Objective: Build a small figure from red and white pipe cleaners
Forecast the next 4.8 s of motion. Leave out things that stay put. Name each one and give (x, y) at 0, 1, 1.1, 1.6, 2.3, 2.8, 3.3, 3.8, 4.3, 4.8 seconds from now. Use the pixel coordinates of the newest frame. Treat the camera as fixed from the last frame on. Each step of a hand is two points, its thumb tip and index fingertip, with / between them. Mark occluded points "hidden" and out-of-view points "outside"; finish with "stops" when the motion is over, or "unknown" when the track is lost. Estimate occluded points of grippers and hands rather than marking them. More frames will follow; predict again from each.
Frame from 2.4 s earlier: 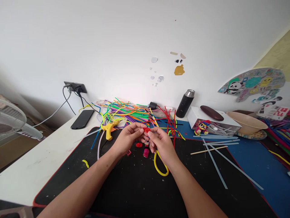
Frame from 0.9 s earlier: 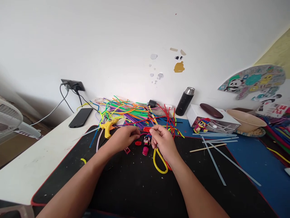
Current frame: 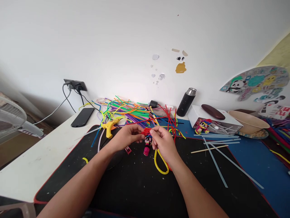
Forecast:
small folded red pipe cleaner piece: (145, 133) (145, 134) (145, 134) (141, 139) (138, 142) stops
left hand: (148, 137)/(145, 135) (150, 140)/(149, 135) (150, 140)/(149, 134) (142, 142)/(140, 141) (146, 132)/(146, 131) (146, 131)/(145, 135) (146, 132)/(145, 130) (147, 130)/(144, 130) (148, 131)/(145, 132) (150, 134)/(145, 133)

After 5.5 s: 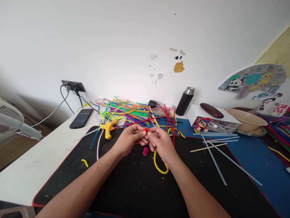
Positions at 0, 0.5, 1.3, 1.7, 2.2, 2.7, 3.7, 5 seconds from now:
small folded red pipe cleaner piece: (147, 130) (146, 130) (146, 130) (144, 132) (129, 115) (124, 113) (132, 118) (140, 123)
long red pipe cleaner: hidden hidden hidden hidden hidden hidden (171, 140) (161, 157)
left hand: (148, 132)/(144, 133) (148, 132)/(144, 132) (148, 132)/(144, 134) (148, 133)/(143, 135) (131, 116)/(129, 119) (126, 113)/(125, 116) (132, 118)/(131, 121) (141, 124)/(139, 125)
right hand: (147, 131)/(150, 135) (147, 131)/(149, 135) (147, 131)/(149, 137) (145, 132)/(147, 137) (152, 123)/(153, 128) (141, 121)/(141, 119) (151, 111)/(157, 126) (145, 128)/(143, 132)

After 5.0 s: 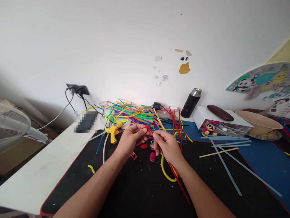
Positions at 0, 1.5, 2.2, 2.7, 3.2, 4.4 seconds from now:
small folded red pipe cleaner piece: (147, 128) (147, 128) (153, 134) stops
long red pipe cleaner: (170, 165) (172, 173) (169, 166) stops
left hand: (149, 129)/(146, 130) (148, 128)/(146, 129) (156, 135)/(152, 134) (155, 135)/(150, 133) (154, 138)/(154, 133) (151, 136)/(154, 131)
right hand: (153, 133)/(150, 137) (152, 135)/(150, 140) (154, 132)/(154, 136) (155, 132)/(155, 137) stops

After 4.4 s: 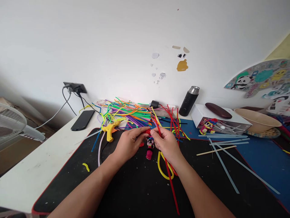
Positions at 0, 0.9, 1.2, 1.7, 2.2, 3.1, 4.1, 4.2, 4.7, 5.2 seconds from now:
long red pipe cleaner: (166, 165) (167, 165) (166, 165) (166, 165) (166, 166) (167, 166) (167, 166) (168, 166) (167, 167) (165, 172)
left hand: (147, 134)/(150, 129) (146, 134)/(150, 131) (148, 135)/(152, 132) (146, 134)/(151, 132) (147, 133)/(151, 134) (146, 132)/(150, 129) (151, 133)/(148, 134) (151, 133)/(149, 135) (146, 130)/(144, 131) (146, 130)/(145, 130)
right hand: (150, 130)/(152, 136) (150, 130)/(151, 137) (150, 131)/(152, 137) (149, 131)/(153, 138) (148, 131)/(152, 137) (151, 129)/(152, 135) (150, 132)/(151, 137) (150, 132)/(151, 137) (150, 130)/(149, 136) (145, 134)/(149, 147)

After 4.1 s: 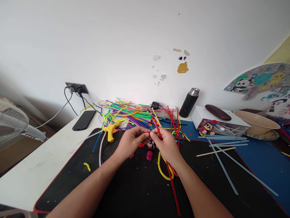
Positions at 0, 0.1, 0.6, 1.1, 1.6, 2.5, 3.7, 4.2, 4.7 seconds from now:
small folded red pipe cleaner piece: (150, 132) (150, 133) (146, 130) (146, 130) (147, 130) (145, 130) (151, 138) (148, 133) (146, 136)
long red pipe cleaner: (168, 166) (168, 166) (167, 167) (165, 172) (166, 173) (163, 175) (153, 134) (147, 137) (146, 138)
left hand: (152, 133)/(149, 135) (152, 134)/(149, 136) (147, 130)/(145, 132) (147, 131)/(146, 131) (147, 131)/(145, 132) (145, 128)/(145, 128) (153, 138)/(150, 137) (145, 132)/(146, 133) (144, 134)/(147, 136)
right hand: (151, 133)/(152, 137) (151, 133)/(152, 138) (151, 130)/(149, 137) (146, 135)/(150, 147) (145, 137)/(149, 149) (143, 139)/(145, 147) (154, 131)/(155, 141) (146, 138)/(151, 149) (148, 140)/(149, 147)

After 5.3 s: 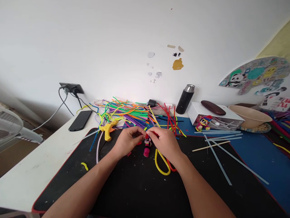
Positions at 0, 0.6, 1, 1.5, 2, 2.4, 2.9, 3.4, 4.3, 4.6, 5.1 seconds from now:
small folded red pipe cleaner piece: (146, 136) (144, 131) (142, 130) (146, 135) (148, 134) (144, 131) (143, 131) (146, 135) (143, 130) (142, 134) (147, 136)
long red pipe cleaner: (148, 134) (143, 135) (140, 137) (141, 136) (142, 135) (142, 135) (141, 136) (140, 137) (140, 137) (141, 136) (142, 135)
left hand: (146, 135)/(146, 136) (145, 131)/(140, 131) (139, 130)/(140, 131) (144, 135)/(144, 135) (146, 135)/(141, 134) (142, 131)/(138, 132) (139, 131)/(140, 131) (144, 135)/(142, 135) (139, 130)/(139, 131) (142, 132)/(141, 133) (147, 135)/(143, 135)
right hand: (148, 132)/(147, 135) (143, 135)/(146, 144) (142, 138)/(146, 148) (149, 132)/(146, 135) (149, 130)/(147, 135) (141, 137)/(146, 147) (144, 137)/(146, 144) (149, 131)/(147, 136) (141, 139)/(145, 149) (146, 135)/(147, 143) (149, 132)/(148, 137)

